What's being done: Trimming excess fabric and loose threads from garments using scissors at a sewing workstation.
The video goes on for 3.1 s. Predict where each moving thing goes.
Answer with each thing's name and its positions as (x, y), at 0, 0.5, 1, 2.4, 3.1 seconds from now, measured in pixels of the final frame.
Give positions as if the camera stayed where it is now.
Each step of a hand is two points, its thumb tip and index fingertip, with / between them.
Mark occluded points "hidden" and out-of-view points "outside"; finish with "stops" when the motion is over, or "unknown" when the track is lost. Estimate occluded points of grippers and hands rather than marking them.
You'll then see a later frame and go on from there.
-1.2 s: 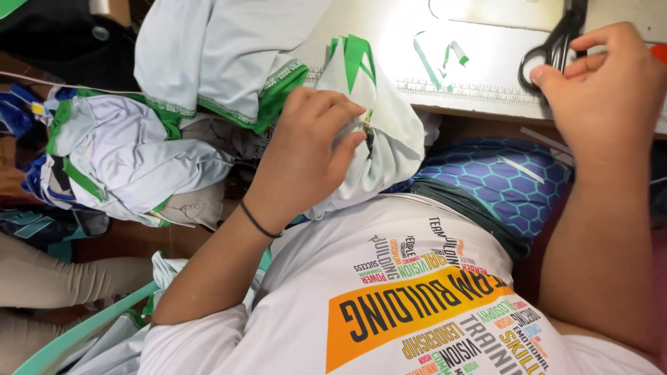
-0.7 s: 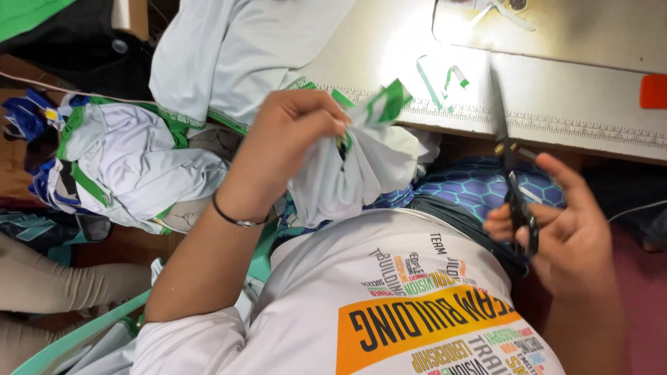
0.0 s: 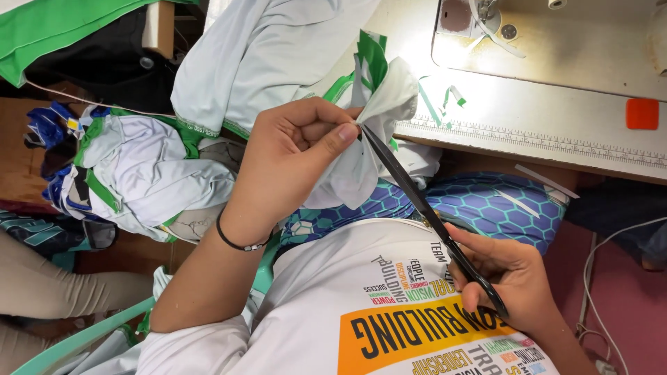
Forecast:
black-handled scissors: (429, 217) (428, 215) (423, 216) (451, 215) (446, 216)
white garment with green trim: (365, 130) (371, 137) (372, 140) (366, 154) (365, 156)
left hand: (355, 130)/(353, 131) (362, 137)/(359, 146) (352, 127)/(357, 129) (358, 146)/(368, 157) (351, 149)/(361, 157)
right hand: (461, 304)/(449, 228) (462, 297)/(443, 226) (466, 288)/(437, 225) (481, 270)/(476, 231) (484, 271)/(470, 233)

